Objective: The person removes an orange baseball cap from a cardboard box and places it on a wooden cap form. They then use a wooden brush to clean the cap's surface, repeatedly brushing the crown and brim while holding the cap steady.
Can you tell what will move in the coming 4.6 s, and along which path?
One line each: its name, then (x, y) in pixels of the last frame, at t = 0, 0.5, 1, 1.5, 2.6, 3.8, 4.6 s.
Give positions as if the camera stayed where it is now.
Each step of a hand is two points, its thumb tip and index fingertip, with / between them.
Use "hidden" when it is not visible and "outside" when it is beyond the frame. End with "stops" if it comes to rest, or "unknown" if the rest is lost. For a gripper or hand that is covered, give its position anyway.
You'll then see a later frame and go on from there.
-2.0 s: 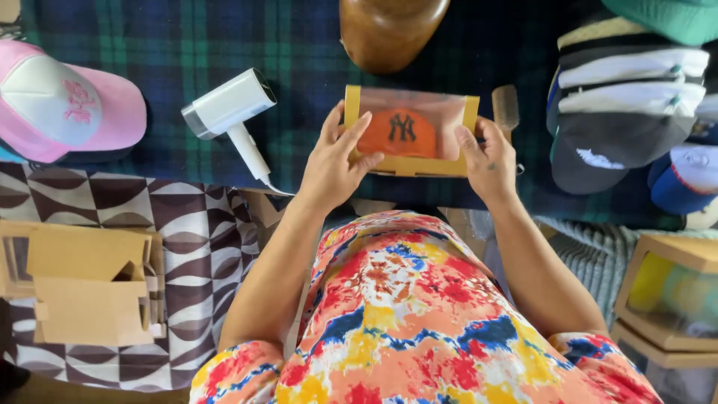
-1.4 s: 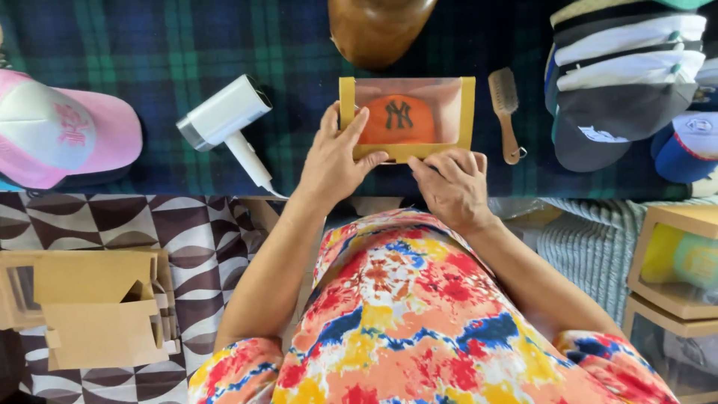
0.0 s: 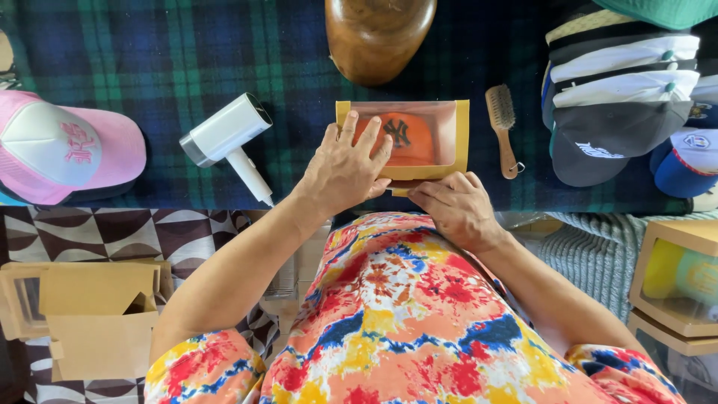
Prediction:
cardboard box with clear window: (404, 144) (412, 154) (408, 155) (407, 136) (372, 129) (383, 153) (117, 7)
orange baseball cap: (402, 139) (402, 139) (402, 139) (382, 168) (460, 160) (471, 157) (471, 157)
left hand: (385, 182)/(389, 140) (389, 166)/(397, 119) (355, 116)/(358, 113) (348, 111)/(359, 125) (288, 121)/(292, 119) (292, 228)/(253, 204) (35, 29)/(9, 37)
right hand: (422, 198)/(414, 199) (431, 207)/(419, 207) (428, 209)/(422, 209) (395, 175)/(385, 175) (446, 161)/(459, 126) (400, 176)/(389, 125) (182, 59)/(186, 30)

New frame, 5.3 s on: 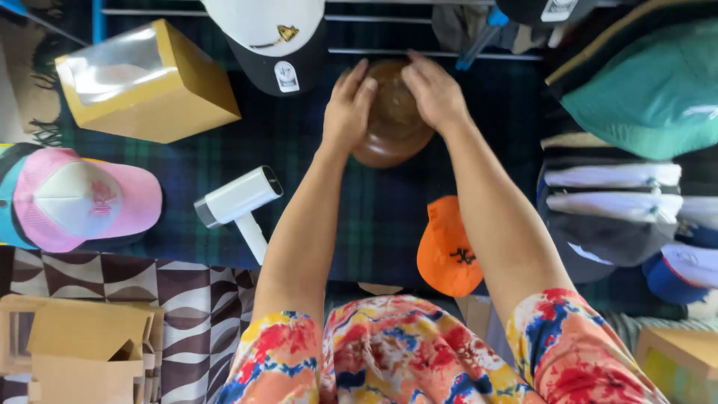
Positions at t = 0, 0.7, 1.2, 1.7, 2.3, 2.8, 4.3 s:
orange baseball cap: (451, 247) (451, 247) (456, 255) (433, 340) (415, 316) (392, 242) (393, 220)
rounded wooden cap form: (392, 114) (385, 209) (380, 235) (380, 235) (380, 235) (380, 235) hidden
left hand: (371, 82)/(364, 62) (336, 182)/(348, 174) (350, 247)/(355, 258) (395, 309)/(397, 295) (358, 285)/(360, 272) (353, 266)/(351, 258) (350, 245)/(347, 228)
right hand: (406, 71)/(408, 54) (420, 180)/(417, 179) (477, 250)/(494, 231) (477, 401)/(446, 376) (403, 330)/(395, 297) (457, 172)/(450, 152) (446, 232)/(439, 222)

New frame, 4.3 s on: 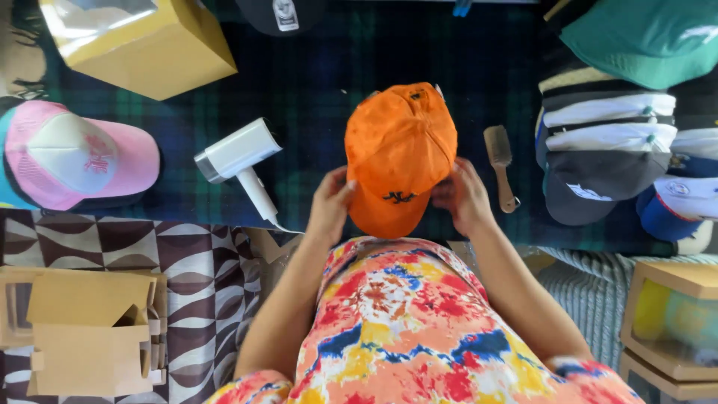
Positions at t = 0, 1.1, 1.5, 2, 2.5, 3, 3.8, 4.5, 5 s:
wooden brush: (500, 167) (500, 167) (500, 167) (501, 164) (501, 161) (502, 159) (423, 75) (495, 62) (455, 120)
left hand: (358, 182)/(353, 167) (378, 84)/(383, 86) (378, 84)/(380, 93) (380, 97)/(380, 101) (344, 120)/(346, 122) (360, 204)/(362, 203) (426, 180)/(429, 172) (455, 140)/(454, 90) (391, 104)/(384, 83)
right hand: (453, 165)/(445, 157) (418, 86)/(423, 99) (412, 89)/(410, 95) (412, 90)/(413, 102) (453, 53)/(455, 65) (487, 180)/(514, 159) (446, 100)/(439, 76) (507, 100)/(505, 87) (470, 155)/(468, 133)

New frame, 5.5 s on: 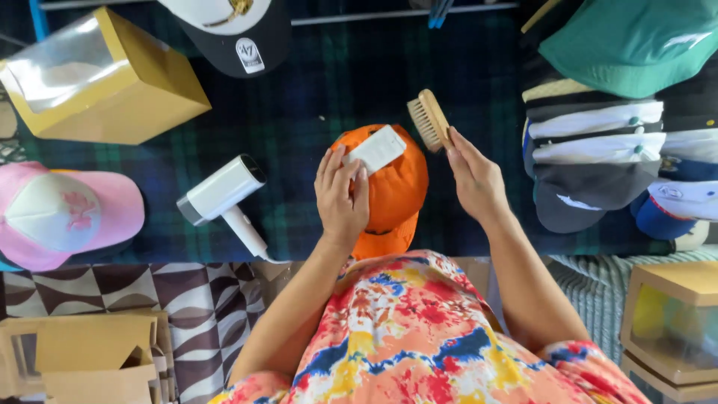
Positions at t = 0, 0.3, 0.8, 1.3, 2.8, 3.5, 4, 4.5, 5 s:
orange baseball cap: (381, 189) (381, 191) (377, 193) (379, 185) (384, 191) (378, 190) (376, 194) (372, 197) (360, 198)
wooden brush: (435, 128) (428, 146) (425, 169) (426, 161) (437, 152) (441, 181) (428, 171) (429, 181) (410, 164)
left hand: (362, 170)/(358, 164) (357, 170)/(356, 162) (352, 174)/(352, 162) (347, 223)/(348, 223) (382, 145)/(389, 140) (371, 190)/(387, 178) (373, 188)/(385, 179) (370, 192)/(385, 178) (417, 207)/(408, 178)
right hand: (452, 151)/(453, 129) (444, 159)/(442, 141) (439, 197)/(439, 172) (436, 191)/(435, 166) (452, 174)/(448, 161) (448, 203)/(447, 184) (443, 201)/(444, 178) (444, 206)/(444, 185) (416, 205)/(428, 183)

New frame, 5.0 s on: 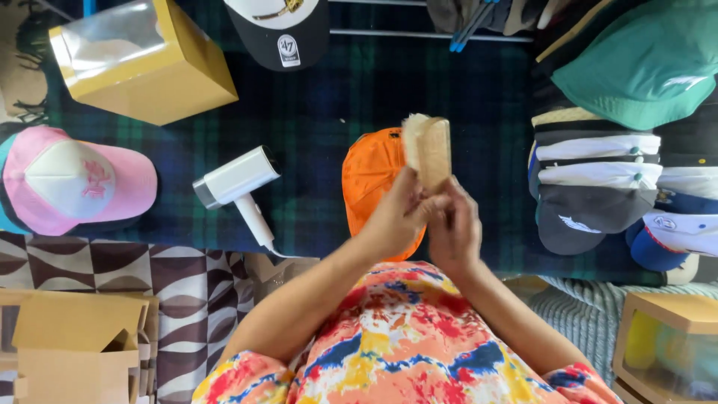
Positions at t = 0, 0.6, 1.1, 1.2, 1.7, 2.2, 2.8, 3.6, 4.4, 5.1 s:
wooden brush: (432, 163) (379, 118) (365, 117) (406, 142) (390, 149) (381, 144) (347, 129) (327, 182) (325, 201) (367, 137)
left hand: (435, 202)/(429, 175) (364, 129)/(365, 117) (351, 128)/(349, 120) (387, 153)/(385, 138) (372, 152)/(367, 153) (361, 150)/(357, 159) (339, 128)/(324, 144) (324, 190)/(323, 207) (319, 213)/(315, 230) (350, 150)/(337, 161)
right hand: (432, 204)/(446, 184) (412, 182)/(408, 174) (412, 180)/(408, 177) (411, 178)/(406, 175) (411, 180)/(408, 178) (408, 183)/(407, 181) (410, 179)/(406, 177) (408, 181)/(406, 177) (406, 193)/(405, 176) (410, 183)/(408, 178)

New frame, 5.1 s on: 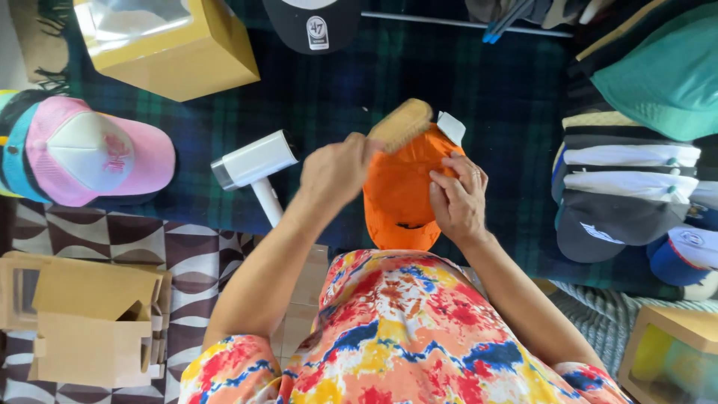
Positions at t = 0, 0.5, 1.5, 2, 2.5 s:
wooden brush: (393, 130) (401, 109) (433, 105) (580, 179) (603, 175)
left hand: (375, 143)/(359, 154) (377, 126)/(367, 135) (410, 207)/(416, 201) (284, 389)/(285, 387) (243, 388)/(244, 386)
right hand: (433, 181)/(431, 175) (423, 180)/(427, 174) (454, 128)/(450, 97) (582, 209)/(601, 176) (598, 202)/(624, 171)

